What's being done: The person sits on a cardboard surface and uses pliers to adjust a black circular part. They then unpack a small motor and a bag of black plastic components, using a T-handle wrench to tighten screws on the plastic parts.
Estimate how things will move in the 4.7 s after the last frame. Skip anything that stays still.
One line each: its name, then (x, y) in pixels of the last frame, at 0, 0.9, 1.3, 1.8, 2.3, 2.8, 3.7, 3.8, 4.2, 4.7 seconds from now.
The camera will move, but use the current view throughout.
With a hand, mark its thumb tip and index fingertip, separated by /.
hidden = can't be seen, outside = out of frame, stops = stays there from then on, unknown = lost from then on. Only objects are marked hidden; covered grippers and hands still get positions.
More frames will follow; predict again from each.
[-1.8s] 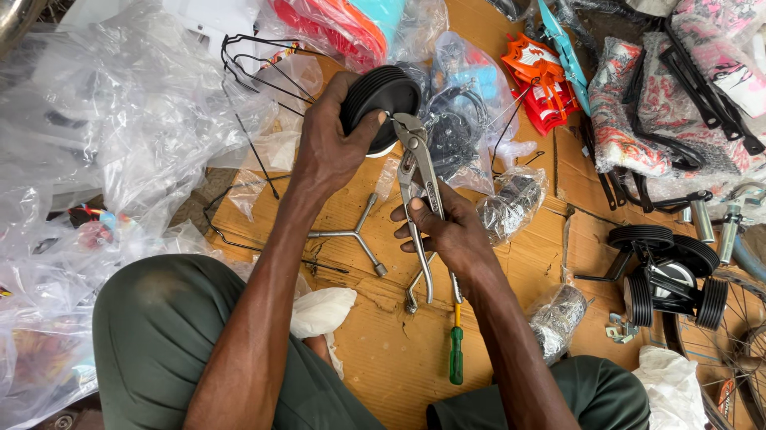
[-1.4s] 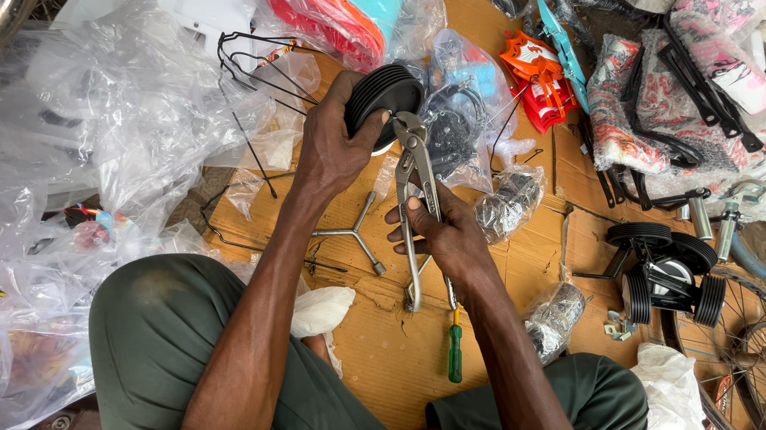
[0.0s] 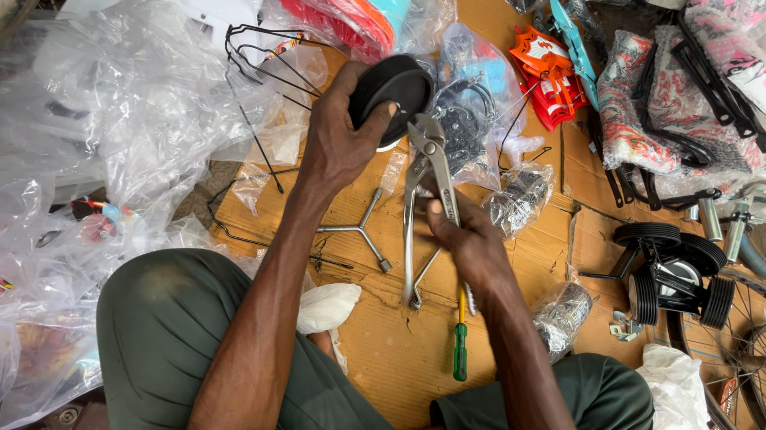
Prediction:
black training wheel with bracket: (393, 98) (399, 109) (399, 108) (400, 108) (406, 98) (379, 154) (378, 167) stops
silver groove-joint pliers: (431, 189) (445, 190) (439, 193) (439, 194) (430, 213) (419, 234) (413, 246) stops
left hand: (390, 108)/(382, 81) (395, 117)/(391, 87) (394, 115)/(390, 80) (401, 118)/(393, 91) (409, 114)/(391, 95) (340, 111)/(350, 130) (386, 115)/(382, 126) (386, 116)/(384, 128) (386, 106)/(391, 132) (390, 108)/(393, 130)
right hand: (431, 208)/(423, 188) (441, 201)/(430, 206) (438, 203)/(419, 209) (436, 202)/(424, 215) (431, 191)/(431, 201) (415, 225)/(399, 255) (435, 246)/(388, 245) (433, 245)/(387, 248) (416, 252)/(389, 241) (415, 258)/(393, 242)

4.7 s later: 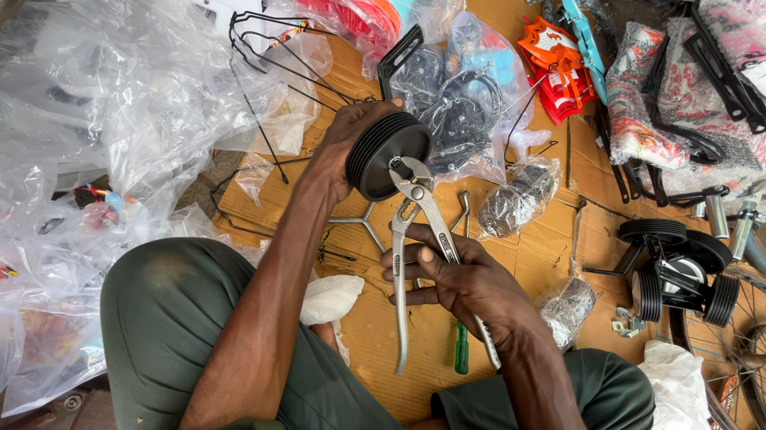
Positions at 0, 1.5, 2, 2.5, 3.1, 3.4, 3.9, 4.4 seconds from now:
black training wheel with bracket: (389, 155) (383, 150) (390, 128) (394, 136) (393, 137) (393, 139) (389, 142) (382, 114)
silver groove-joint pliers: (423, 235) (437, 212) (423, 222) (417, 221) (414, 221) (416, 222) (416, 224) (385, 227)
left hand: (399, 100)/(402, 123) (389, 92)/(400, 117) (360, 66)/(393, 72) (378, 74)/(410, 81) (380, 77)/(406, 92) (375, 76)/(405, 88) (378, 77)/(403, 91) (369, 65)/(384, 84)
right hand: (422, 250)/(400, 235) (448, 199)/(456, 203) (443, 220)/(397, 219) (433, 220)/(391, 217) (411, 223)/(389, 228) (412, 220)/(391, 227) (409, 219)/(390, 228) (393, 200)/(404, 174)

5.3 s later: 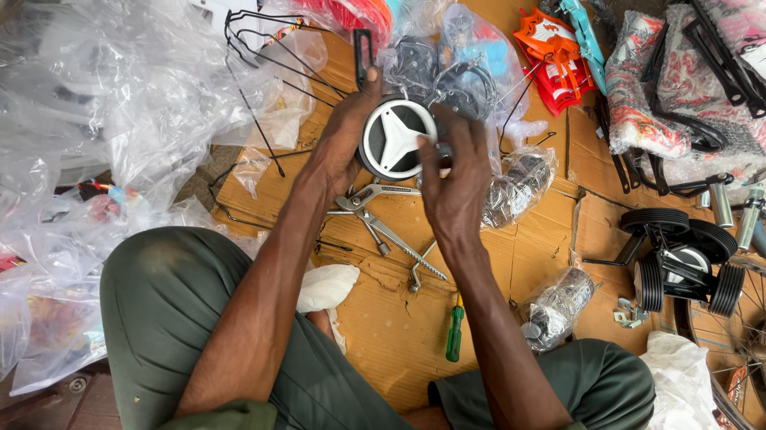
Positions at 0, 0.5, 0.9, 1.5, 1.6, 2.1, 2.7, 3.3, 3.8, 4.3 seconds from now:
black training wheel with bracket: (396, 136) (397, 136) (399, 137) (405, 128) (406, 130) (427, 142) (418, 137) (410, 137) (416, 129) (403, 126)
white three-spoke hubcap: (399, 139) (399, 138) (401, 140) (409, 135) (410, 137) (430, 146) (422, 142) (412, 141) (415, 136) (403, 135)
left hand: (371, 73)/(402, 104) (369, 78)/(405, 101) (367, 81)/(403, 100) (418, 140)/(410, 97) (421, 143)/(413, 94) (435, 155)/(437, 106) (440, 145)/(426, 97) (434, 136)/(416, 102) (444, 149)/(418, 91) (428, 131)/(403, 103)
right hand: (423, 135)/(434, 111) (395, 134)/(414, 127) (412, 119)/(434, 123) (403, 150)/(434, 130) (408, 147)/(433, 133) (459, 132)/(447, 118) (452, 125)/(442, 114) (442, 121)/(430, 116) (434, 115)/(434, 104) (417, 119)/(422, 102)

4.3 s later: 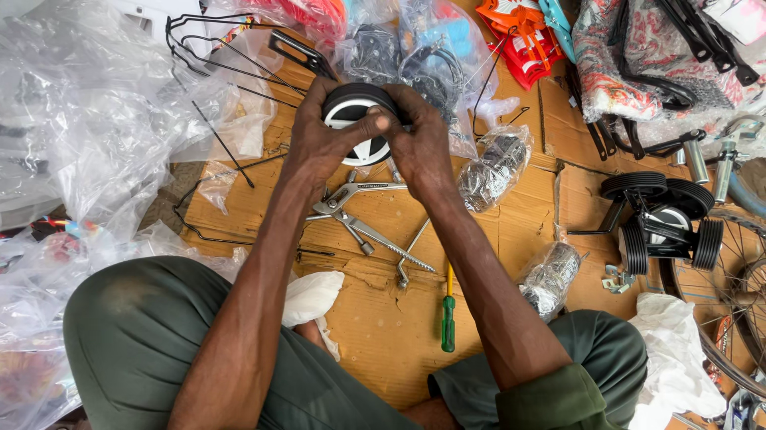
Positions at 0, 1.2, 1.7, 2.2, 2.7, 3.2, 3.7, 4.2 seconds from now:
black training wheel with bracket: (360, 123) (357, 127) (354, 107) (347, 133) (348, 133) (349, 116) stops
white three-spoke hubcap: (360, 133) (360, 137) (367, 109) (356, 144) (357, 146) (360, 122) (356, 139) (354, 136)
left hand: (386, 125)/(357, 99) (388, 128)/(361, 106) (375, 114)/(350, 73) (381, 145)/(365, 109) (389, 132)/(361, 109) (378, 121)/(361, 92) (390, 146)/(365, 108) (386, 124)/(361, 99)
right hand: (374, 114)/(377, 95) (380, 122)/(379, 89) (393, 114)/(377, 114) (371, 122)/(368, 101) (374, 128)/(370, 105) (388, 123)/(375, 114) (366, 123)/(367, 92) (366, 117)/(370, 86)

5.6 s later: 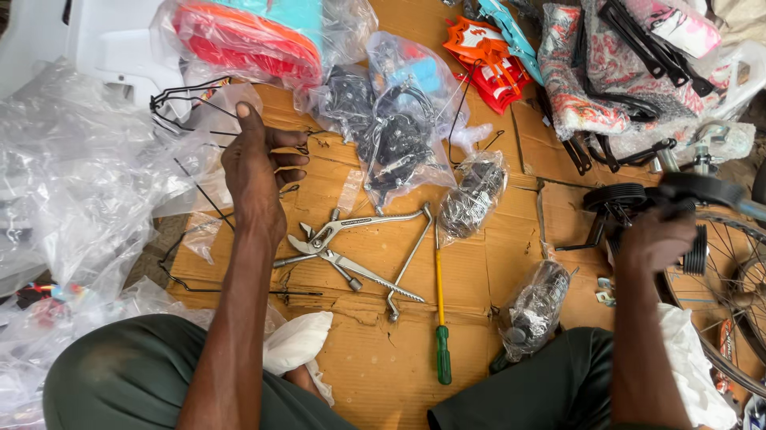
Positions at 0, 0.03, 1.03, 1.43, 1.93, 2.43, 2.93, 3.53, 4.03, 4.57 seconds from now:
black training wheel with bracket: (698, 192) (693, 198) (685, 226) (674, 221) (681, 235) stops
dark water bottle with white print: (473, 195) (473, 195) (473, 195) (473, 195) (473, 195) (482, 202) (376, 180) (344, 185) (402, 262) (373, 194)
clear plastic bottle wrapper: (476, 192) (476, 192) (476, 192) (476, 192) (476, 192) (480, 202) (376, 179) (376, 193) (412, 268) (384, 201)
left hand: (241, 106)/(290, 143) (240, 106)/(289, 142) (208, 126)/(257, 143) (209, 126)/(260, 144) (218, 127)/(265, 146) (205, 120)/(240, 134) (347, 167)/(330, 158) (354, 181)/(290, 121) (397, 163)/(392, 160) (323, 107)/(332, 99)
right hand: (654, 213)/(663, 212) (664, 221)/(670, 220) (599, 221)/(674, 224) (587, 233)/(638, 221) (537, 175)/(562, 175) (487, 188)/(534, 183) (394, 187)/(441, 150) (436, 210)/(445, 202) (399, 277)/(418, 213) (351, 250)/(378, 199)

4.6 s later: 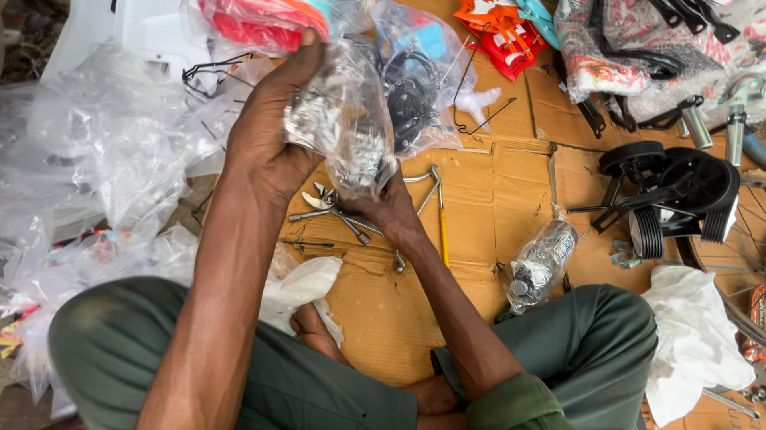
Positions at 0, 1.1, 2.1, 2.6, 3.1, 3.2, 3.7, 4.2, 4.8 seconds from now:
dark water bottle with white print: (351, 131) (366, 150) (433, 132) (531, 59) (513, 74) stops
dark water bottle in clear plastic: (541, 264) (541, 264) (541, 264) (541, 264) (526, 265) (522, 257) (328, 120) (342, 131) (321, 164)
left hand: (291, 43)/(304, 42) (65, 207)/(53, 232) (136, 159)/(84, 179) unknown
right hand: (345, 198)/(373, 155) (392, 168)/(391, 154) (474, 151)/(447, 151) (554, 96)/(562, 104) (505, 246)/(533, 215) (501, 230)/(524, 197) (395, 156)/(408, 159) (380, 169)/(400, 139) (377, 218)/(360, 186)

